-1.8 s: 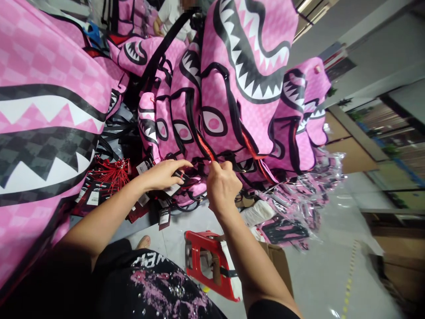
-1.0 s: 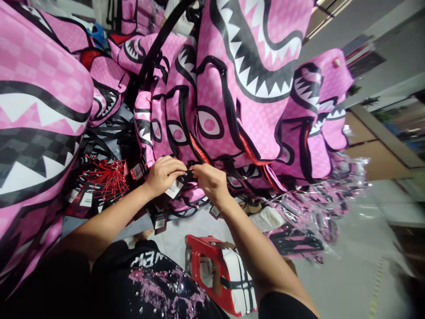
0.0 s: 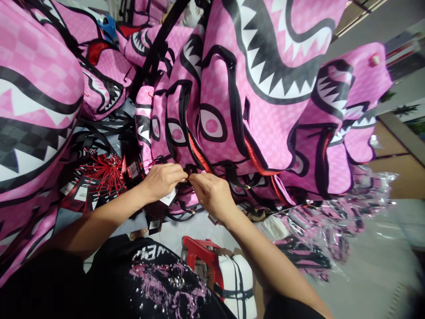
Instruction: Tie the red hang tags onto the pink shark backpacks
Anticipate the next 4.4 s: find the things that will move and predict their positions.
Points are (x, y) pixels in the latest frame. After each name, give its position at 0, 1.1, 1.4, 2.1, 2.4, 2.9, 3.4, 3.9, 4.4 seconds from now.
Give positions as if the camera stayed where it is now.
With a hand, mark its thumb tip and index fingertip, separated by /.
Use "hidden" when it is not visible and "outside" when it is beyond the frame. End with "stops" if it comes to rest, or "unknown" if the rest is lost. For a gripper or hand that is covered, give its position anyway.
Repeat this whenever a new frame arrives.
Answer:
hang tag with white label: (169, 196) (173, 204) (174, 203) (167, 206) (169, 202) (169, 202) (169, 203) hidden hidden
right hand: (192, 181)/(188, 183) (191, 180)/(188, 182) (188, 180)/(190, 177) (192, 178)/(194, 178) (193, 177)/(195, 177) (191, 176)/(194, 176) (193, 176)/(195, 176) stops

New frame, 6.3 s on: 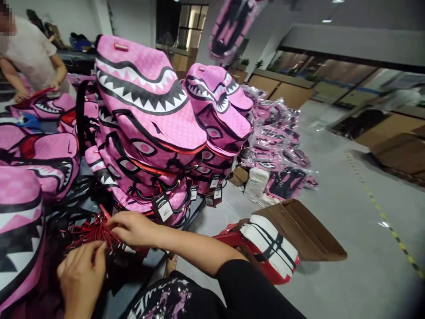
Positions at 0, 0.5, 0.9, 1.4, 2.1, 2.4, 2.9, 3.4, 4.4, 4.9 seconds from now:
hang tag with white label: hidden (147, 192) (156, 186) (167, 180) (166, 191) (177, 190) (177, 188) (173, 185) (171, 197) (175, 192)
left hand: (102, 249)/(107, 245) (149, 184)/(150, 176) (154, 174)/(157, 170) (170, 178)/(170, 166) (164, 179)/(170, 175) (178, 180)/(183, 178) (176, 175)/(180, 175) (173, 175)/(174, 175) (169, 179)/(171, 182) (167, 179)/(170, 179)
right hand: (125, 224)/(110, 225) (176, 168)/(175, 158) (172, 169)/(171, 166) (182, 164)/(178, 163) (172, 168)/(169, 170) (172, 165)/(170, 167) (176, 166)/(174, 169) (178, 170)/(175, 176) (173, 175)/(175, 180) (173, 175)/(175, 180)

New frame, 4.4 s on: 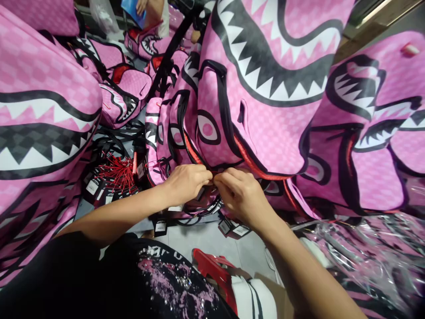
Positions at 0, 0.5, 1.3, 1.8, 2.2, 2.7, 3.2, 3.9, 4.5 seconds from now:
hang tag with white label: (196, 199) (205, 198) hidden hidden hidden hidden hidden hidden hidden
left hand: (208, 179)/(207, 184) (206, 177)/(210, 179) (213, 184)/(215, 183) (216, 185)/(215, 184) (210, 182)/(212, 182) (213, 184)/(216, 184) (213, 184)/(215, 183) (214, 183)/(218, 182) (205, 183)/(209, 178)
right hand: (218, 180)/(214, 186) (217, 180)/(215, 186) (218, 182)/(222, 179) (218, 181)/(223, 178) (216, 181)/(221, 178) (218, 180)/(222, 179) (217, 181)/(223, 179) (219, 180)/(224, 179) (214, 181)/(221, 171)

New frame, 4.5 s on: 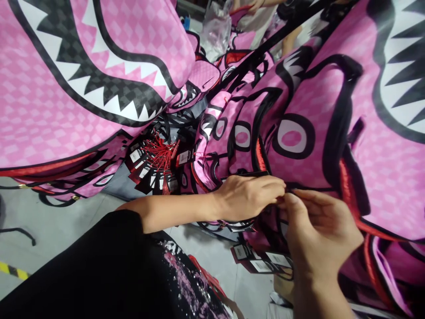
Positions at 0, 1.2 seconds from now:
bunch of red-stringed hang tags: (155, 161) (131, 201)
left hand: (272, 193)/(277, 190) (126, 222)/(136, 222)
right hand: (286, 194)/(299, 187) (176, 241)/(177, 243)

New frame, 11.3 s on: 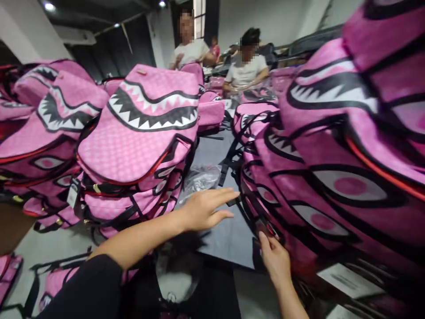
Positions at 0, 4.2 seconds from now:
left hand: (229, 213)/(239, 195) (216, 269)/(221, 245)
right hand: (261, 232)/(256, 234) (294, 313)/(287, 299)

